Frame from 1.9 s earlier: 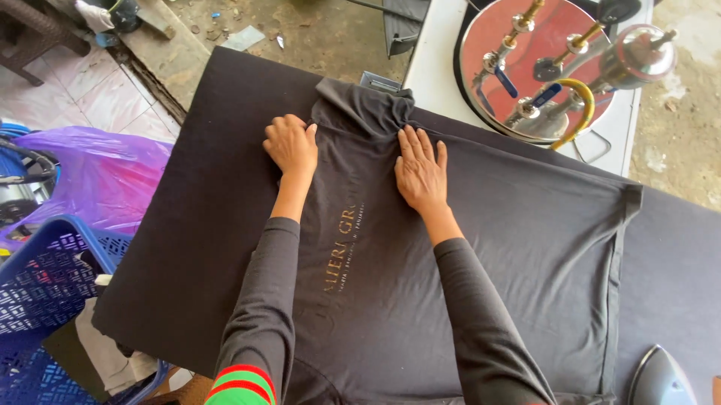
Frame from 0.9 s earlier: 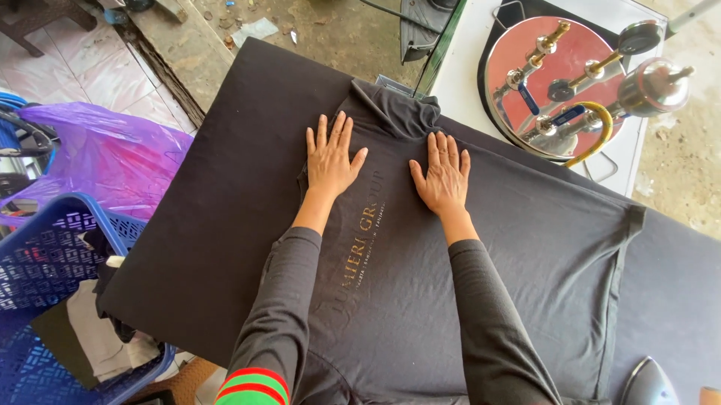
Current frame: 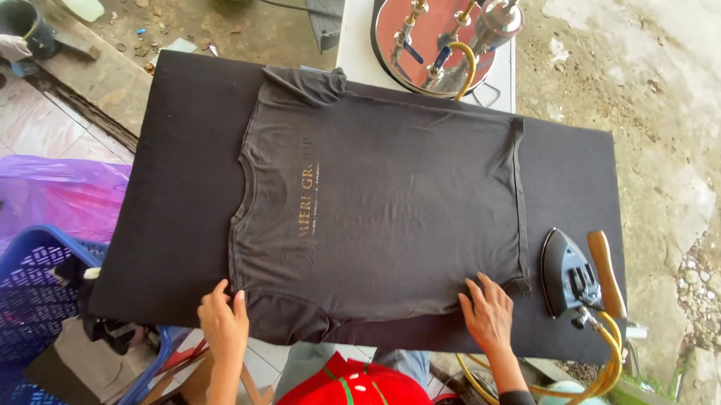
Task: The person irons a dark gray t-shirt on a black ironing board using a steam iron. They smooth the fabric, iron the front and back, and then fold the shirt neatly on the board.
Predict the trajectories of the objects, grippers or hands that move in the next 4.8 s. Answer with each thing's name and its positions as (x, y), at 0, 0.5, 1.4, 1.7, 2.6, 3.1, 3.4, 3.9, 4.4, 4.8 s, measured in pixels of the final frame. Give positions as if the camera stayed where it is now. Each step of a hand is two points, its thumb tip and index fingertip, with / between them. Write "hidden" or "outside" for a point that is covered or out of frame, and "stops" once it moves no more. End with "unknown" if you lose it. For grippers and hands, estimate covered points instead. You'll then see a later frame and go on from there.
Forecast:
dark gray t-shirt: (377, 205) (379, 208) (382, 217) (383, 216) (383, 226) (385, 231) (388, 227) (388, 220) (382, 228) (383, 228)
left hand: (240, 294)/(225, 282) (242, 294)/(235, 296) (235, 297)/(233, 299) (233, 302)/(232, 306) (223, 333)/(222, 344) (223, 307)/(220, 298) (297, 216)/(281, 196) stops
right hand: (463, 297)/(468, 280) (507, 287)/(522, 294) (520, 331)/(524, 330) (524, 332)/(531, 335) (523, 330)/(533, 338) (529, 313)/(547, 307) (455, 201)/(469, 179) (476, 219)/(491, 198) (528, 247)/(544, 254) (519, 244)/(530, 243)

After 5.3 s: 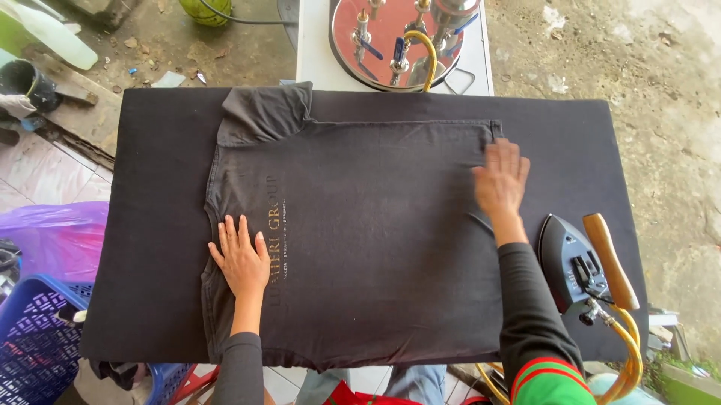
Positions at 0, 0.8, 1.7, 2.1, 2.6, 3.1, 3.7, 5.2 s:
steam iron with wooden handle: (578, 264) (578, 264) (437, 203) (469, 173) (481, 167) (346, 163) (435, 164) (250, 198)
left hand: (260, 235)/(243, 218) (259, 235)/(242, 218) (258, 238)/(241, 220) (258, 237)/(240, 218) (256, 236)/(239, 217) (256, 239)/(238, 222) (256, 238)/(240, 220) (217, 189)/(219, 197)
right hand: (465, 172)/(480, 148) (562, 254)/(596, 241) (452, 196)/(453, 190) (480, 156)/(493, 152) (494, 149)/(497, 152) (348, 142)/(355, 139) (444, 145)/(452, 139) (237, 182)/(245, 175)

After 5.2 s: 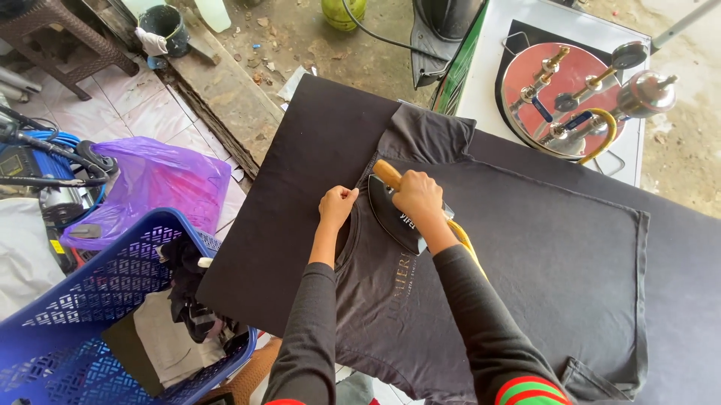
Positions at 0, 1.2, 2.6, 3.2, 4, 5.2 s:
dark gray t-shirt: (484, 276) (473, 280) (480, 268) (483, 281) (487, 308) (491, 309)
steam iron with wooden handle: (398, 209) (621, 309) (702, 338) stops
left hand: (358, 188)/(352, 195) (349, 190)/(347, 197) (381, 132)/(372, 128) (363, 171)/(363, 178) (352, 227)/(351, 230) (363, 213)/(354, 220)
right hand: (404, 194)/(407, 189) (654, 316)/(660, 313) (620, 213)/(617, 192) (648, 271)/(647, 262) outside (443, 229)/(448, 233)

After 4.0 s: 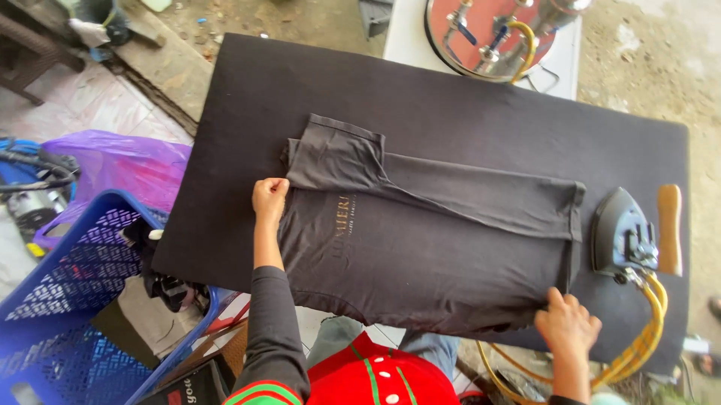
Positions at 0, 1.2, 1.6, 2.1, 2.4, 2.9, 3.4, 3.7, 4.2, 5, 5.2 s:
dark gray t-shirt: (422, 236) (427, 237) (420, 235) (426, 235) (426, 236) (427, 239) (429, 243) (427, 244) (433, 242) (430, 221) (426, 204)
left hand: (286, 181)/(287, 184) (296, 166)/(290, 175) (293, 189)/(289, 193) (290, 195)/(287, 198) (358, 211)/(350, 191) (294, 195)/(289, 192) (288, 196)/(285, 202) (288, 166)/(283, 167) (290, 145)/(273, 157) (284, 104)/(274, 119) (282, 85)/(282, 87)
right hand: (550, 320)/(547, 305) (374, 169)/(380, 172) (372, 184)/(386, 185) (385, 184)/(388, 186) (379, 167)/(386, 169) (557, 244)/(549, 252) (567, 240)/(580, 240) (596, 196)/(578, 209) (573, 185)/(585, 186) (582, 152)/(591, 152) (586, 134)/(591, 132)

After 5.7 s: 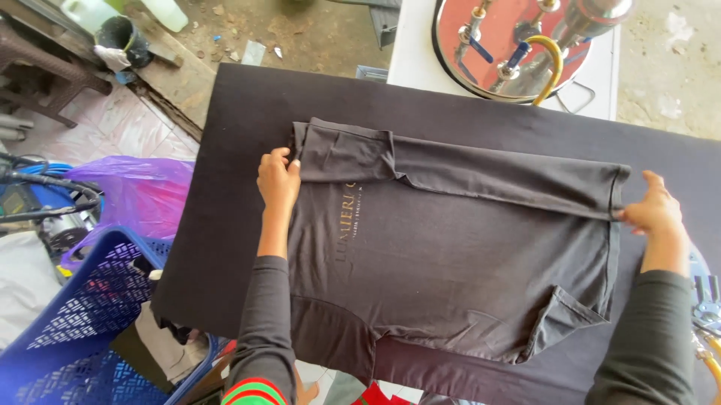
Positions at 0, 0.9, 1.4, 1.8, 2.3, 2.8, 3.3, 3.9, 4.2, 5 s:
dark gray t-shirt: (448, 247) (451, 235) (449, 237) (436, 254) (432, 249) (436, 251) (431, 252) (433, 248) (435, 250) (438, 254)
left hand: (295, 161)/(287, 149) (304, 171)/(299, 174) (301, 178)/(297, 182) (311, 235)/(301, 218) (281, 280)/(273, 284) (287, 293)/(268, 307) (280, 301)/(272, 294) (374, 340)/(373, 339) (373, 338)/(368, 340) (416, 345)/(419, 351)
right hand: (624, 209)/(644, 166) (386, 169)/(397, 176) (392, 177)/(397, 175) (423, 235)/(432, 215) (549, 348)/(581, 340) (550, 350)/(581, 340) (549, 348)/(580, 338) (600, 364)/(603, 375) (599, 371)/(606, 380) (719, 303)/(712, 291)

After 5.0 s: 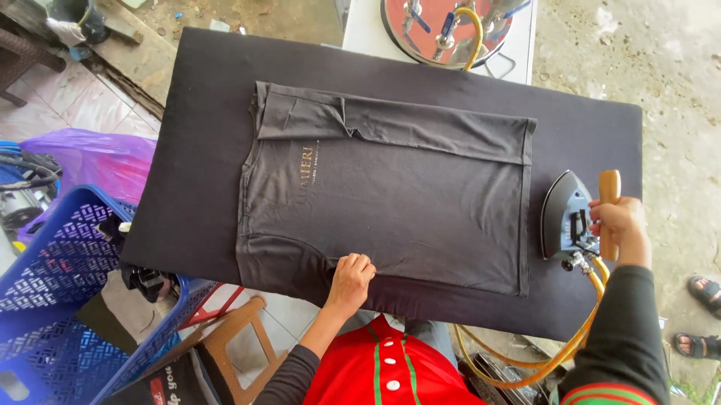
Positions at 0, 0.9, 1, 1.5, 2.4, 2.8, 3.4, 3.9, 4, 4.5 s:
steam iron with wooden handle: (577, 216) (521, 224) (516, 234) (450, 262) (369, 265) (347, 233) (272, 191) (270, 226) (270, 232) (379, 213)
left hand: (368, 270)/(371, 275) (372, 277)/(374, 278) (371, 278)/(373, 278) (369, 275)/(372, 277) (252, 223)/(247, 216) (246, 181)/(243, 185) (247, 227)/(246, 236) (232, 244)/(246, 253) (231, 250)/(246, 259) (248, 255)/(250, 259)
right hand: (594, 216)/(591, 208) (540, 226)/(544, 217) (542, 232)/(542, 229) (461, 258)/(462, 249) (365, 269)/(371, 261) (347, 228)/(351, 222) (260, 178)/(268, 172) (255, 220)/(260, 213) (258, 226)/(263, 217) (380, 205)/(383, 199)

